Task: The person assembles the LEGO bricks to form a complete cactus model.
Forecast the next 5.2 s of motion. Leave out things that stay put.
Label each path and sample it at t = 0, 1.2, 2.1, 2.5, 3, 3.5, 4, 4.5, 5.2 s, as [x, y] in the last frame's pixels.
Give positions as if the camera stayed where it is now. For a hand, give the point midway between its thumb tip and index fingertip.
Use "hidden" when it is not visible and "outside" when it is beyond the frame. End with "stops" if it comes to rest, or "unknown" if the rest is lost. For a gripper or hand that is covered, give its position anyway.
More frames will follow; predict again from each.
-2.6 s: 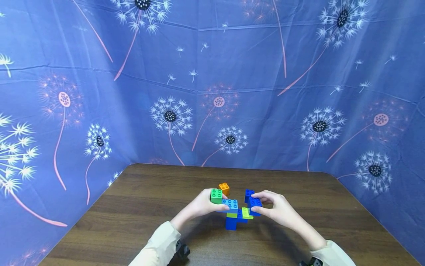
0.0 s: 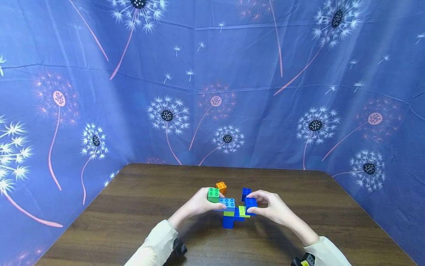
right hand: [252, 205] [255, 205] [263, 199] [261, 198] [256, 197] [252, 193] stops

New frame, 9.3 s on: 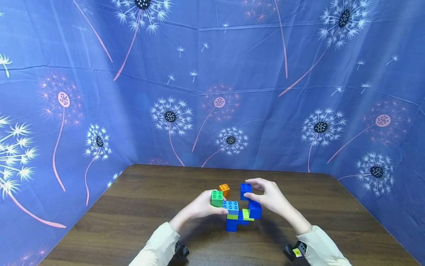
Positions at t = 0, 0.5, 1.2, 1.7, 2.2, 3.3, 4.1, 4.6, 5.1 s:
dark blue LEGO brick: [246, 191] [243, 191] [238, 196] [236, 197] stops
right hand: [249, 190] [247, 190] [241, 195] [239, 197] stops

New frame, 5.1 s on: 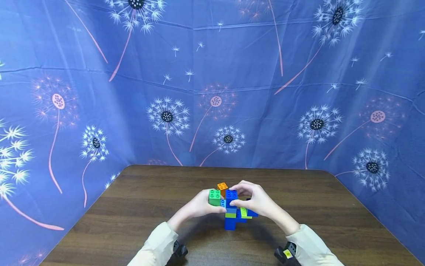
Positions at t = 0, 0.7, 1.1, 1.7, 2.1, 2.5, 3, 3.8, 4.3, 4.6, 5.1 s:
right hand: [235, 198] [234, 198] [233, 199] [231, 199] [231, 199] [231, 199] [231, 197] [237, 187] [235, 186] [234, 184] [234, 182]

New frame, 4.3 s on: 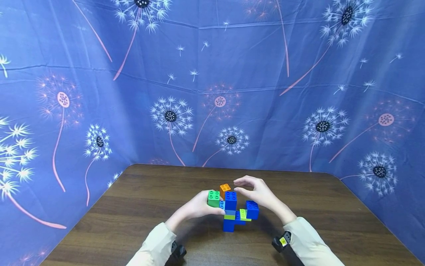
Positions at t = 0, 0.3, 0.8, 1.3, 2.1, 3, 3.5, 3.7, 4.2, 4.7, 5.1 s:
orange LEGO brick: [225, 189] [225, 189] [225, 189] [225, 189] [224, 189] [228, 189] [230, 189] [230, 189] [234, 192] [236, 194] [238, 195]
right hand: [239, 188] [238, 186] [237, 184] [235, 186] [232, 188] [233, 190] [235, 190] [235, 191] [238, 192] [237, 195] [239, 198]

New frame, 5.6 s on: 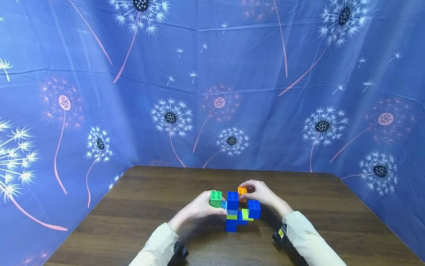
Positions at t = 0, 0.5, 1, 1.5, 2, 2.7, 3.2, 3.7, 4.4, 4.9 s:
orange LEGO brick: [242, 194] [244, 192] [245, 189] [244, 186] [244, 183] [242, 181] [239, 183] [235, 187] stops
right hand: [244, 193] [248, 192] [248, 189] [247, 186] [246, 183] [245, 180] [240, 182] [237, 187] stops

